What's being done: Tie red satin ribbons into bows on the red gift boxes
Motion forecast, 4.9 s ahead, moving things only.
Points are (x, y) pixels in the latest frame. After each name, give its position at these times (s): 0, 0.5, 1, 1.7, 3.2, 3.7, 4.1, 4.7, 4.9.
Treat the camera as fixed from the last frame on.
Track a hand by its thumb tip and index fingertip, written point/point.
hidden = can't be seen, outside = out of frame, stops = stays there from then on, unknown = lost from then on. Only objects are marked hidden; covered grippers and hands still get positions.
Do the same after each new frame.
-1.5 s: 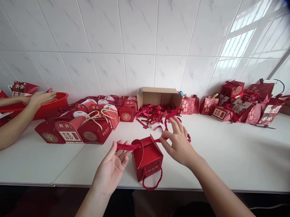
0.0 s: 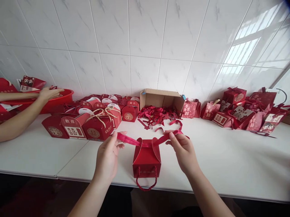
red satin ribbon: (156, 142) (158, 141) (157, 139) (158, 137) (152, 142) (152, 149) (152, 149) (162, 147) (157, 141)
left hand: (119, 133)/(123, 131) (126, 116)/(131, 113) (131, 108)/(134, 110) (134, 101)/(138, 104) (107, 137)/(112, 132) (137, 147)/(133, 145) (143, 151)/(138, 151) (138, 147)/(134, 140) (148, 147)/(145, 132)
right hand: (170, 133)/(165, 133) (167, 118)/(166, 123) (168, 106)/(167, 110) (173, 94)/(166, 94) (190, 140)/(188, 146) (169, 144)/(166, 141) (159, 143)/(155, 145) (170, 146)/(170, 154) (163, 142)/(161, 146)

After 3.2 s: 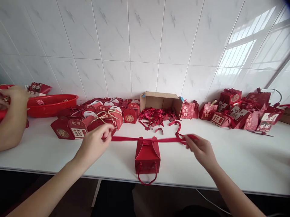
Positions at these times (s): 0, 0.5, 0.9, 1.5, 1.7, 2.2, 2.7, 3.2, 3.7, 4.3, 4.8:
red gift box with rope handles: (148, 157) (148, 156) (149, 156) (148, 159) (149, 160) (147, 159) (150, 163) (147, 162) (148, 163) (147, 162) (149, 165)
red satin ribbon: (152, 140) (152, 147) (152, 147) (160, 144) (156, 139) (148, 141) (144, 144) (146, 140) (148, 140) (145, 143) (148, 145)
left hand: (111, 136)/(115, 132) (138, 145)/(135, 144) (144, 149)/(139, 149) (139, 145)/(136, 140) (148, 144)/(145, 131) (139, 142)/(138, 132) (132, 144)/(133, 145) (142, 127)/(142, 126) (146, 143)/(143, 145) (142, 147)/(142, 148) (146, 143)/(145, 144)
right hand: (186, 138)/(184, 144) (167, 142)/(165, 140) (158, 141)/(155, 144) (168, 142)/(168, 150) (161, 139)/(159, 143) (147, 143)/(148, 148) (150, 147)/(147, 148) (146, 143)/(146, 154) (149, 144)/(152, 144) (150, 151)/(144, 146) (149, 146)/(148, 152)

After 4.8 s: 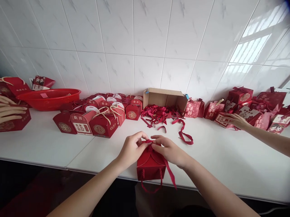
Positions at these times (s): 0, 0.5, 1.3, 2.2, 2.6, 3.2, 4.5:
red gift box with rope handles: (151, 164) (150, 162) (151, 169) (147, 170) stops
red satin ribbon: (150, 143) (154, 144) (150, 152) (145, 152) (141, 158) stops
left hand: (149, 141)/(147, 142) (150, 146)/(150, 146) (146, 148)/(146, 150) (144, 145)/(149, 143) (146, 144)/(151, 141) (140, 154)/(143, 152) (147, 149)/(145, 155)
right hand: (152, 144)/(150, 150) (155, 142)/(151, 149) (157, 156)/(158, 149) (158, 160)/(141, 153) (158, 165)/(139, 162) (158, 163)/(140, 165) (157, 162)/(140, 166)

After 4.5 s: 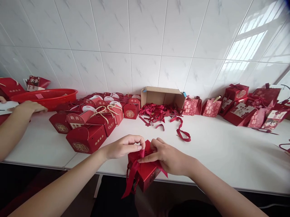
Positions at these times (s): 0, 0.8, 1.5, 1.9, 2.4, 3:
red gift box with rope handles: (145, 169) (146, 169) (146, 169) (147, 167) (148, 166) (150, 165)
red satin ribbon: (140, 157) (141, 156) (150, 153) (152, 151) (153, 149) (155, 149)
left hand: (144, 147)/(142, 153) (145, 146)/(146, 148) (150, 150)/(149, 152) (150, 153)/(147, 154) (152, 151)/(149, 152) (154, 152)/(151, 152)
right hand: (154, 160)/(138, 164) (154, 160)/(138, 163) (159, 150)/(151, 151) (163, 143)/(161, 143) (158, 143)/(159, 150) (161, 138)/(161, 145)

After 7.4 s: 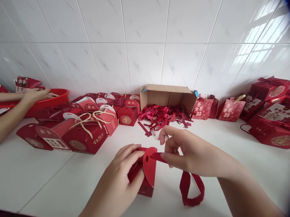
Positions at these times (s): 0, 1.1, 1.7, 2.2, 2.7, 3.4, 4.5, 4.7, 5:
red gift box without handles: (145, 172) (145, 173) (137, 176) (136, 172) (149, 167) (156, 170) (158, 173) stops
red satin ribbon: (186, 184) (173, 198) (161, 208) (154, 158) (187, 168) (165, 173) (167, 177) stops
left hand: (142, 165)/(148, 152) (138, 162)/(145, 164) (132, 153)/(136, 149) (129, 169)/(124, 151) (130, 151)/(132, 145) (137, 154)/(138, 146) (143, 151)/(143, 155) (142, 152)/(143, 157) (142, 149)/(141, 157)
right hand: (167, 156)/(163, 148) (159, 160)/(153, 153) (141, 155)/(137, 153) (185, 121)/(182, 128) (195, 113)/(184, 126) (153, 155)/(166, 163) (150, 156)/(155, 166) stops

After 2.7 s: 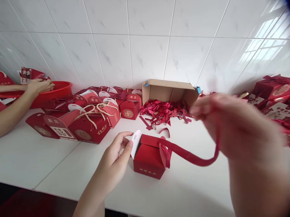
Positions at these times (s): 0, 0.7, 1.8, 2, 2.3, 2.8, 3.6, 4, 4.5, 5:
red gift box without handles: (150, 157) (156, 159) (158, 162) (158, 162) (158, 162) (159, 159) stops
red satin ribbon: (186, 155) (165, 160) (166, 164) (167, 164) (167, 164) (148, 145) (145, 151) (151, 145) (161, 150) (176, 163)
left hand: (134, 140)/(134, 136) (140, 143)/(140, 137) (145, 141)/(145, 145) (143, 142)/(144, 147) (144, 139)/(143, 146) (122, 135)/(120, 130) (128, 153)/(127, 156) (140, 171)/(144, 161) (117, 134)/(123, 133) (131, 108)/(140, 108)
right hand: (197, 104)/(186, 118) (155, 145)/(166, 152) (152, 146)/(156, 154) (152, 146)/(155, 155) (151, 145)/(154, 154) (178, 151)/(173, 147) (185, 146)/(189, 153) (182, 180)/(170, 164) (201, 138)/(197, 135) (219, 118)/(209, 118)

